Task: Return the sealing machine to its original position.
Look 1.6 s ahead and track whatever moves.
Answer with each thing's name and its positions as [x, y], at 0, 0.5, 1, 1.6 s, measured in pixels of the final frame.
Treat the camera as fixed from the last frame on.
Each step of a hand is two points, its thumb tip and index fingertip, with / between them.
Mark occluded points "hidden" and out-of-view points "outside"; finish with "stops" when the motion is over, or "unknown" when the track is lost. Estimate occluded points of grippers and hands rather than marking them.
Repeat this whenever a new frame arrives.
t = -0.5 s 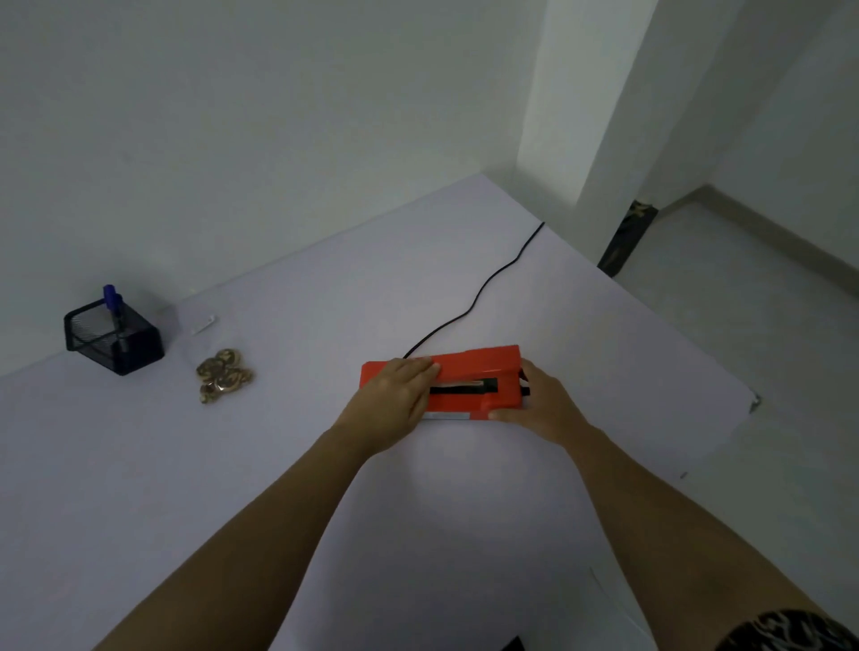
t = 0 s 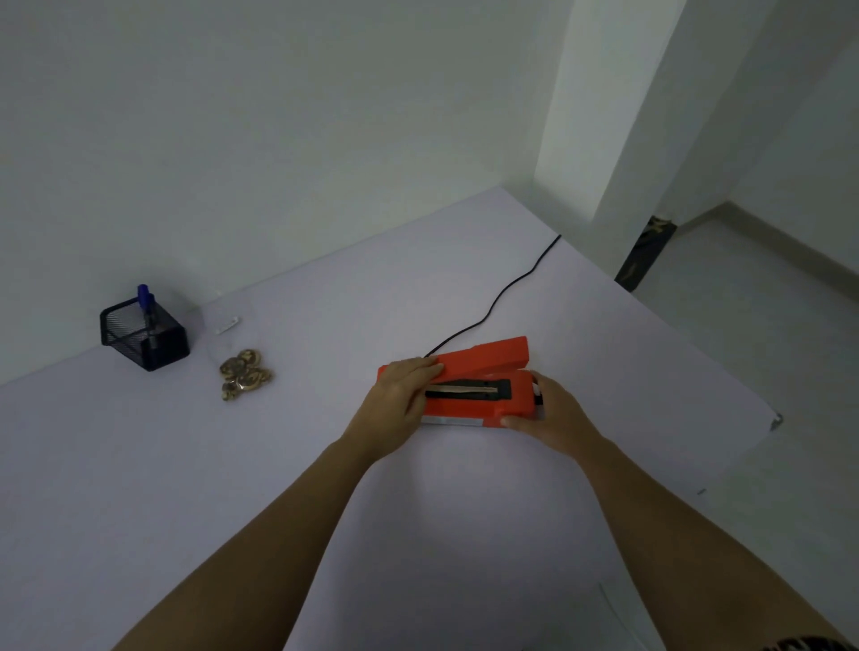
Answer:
orange sealing machine: [459, 395] [446, 364] [400, 291] [378, 238]
left hand: [420, 387]/[437, 364] [373, 394]/[376, 380] [343, 329]/[345, 315] [330, 271]/[330, 260]
right hand: [498, 424]/[506, 381] [492, 381]/[511, 346] [444, 299]/[459, 280] [416, 240]/[435, 223]

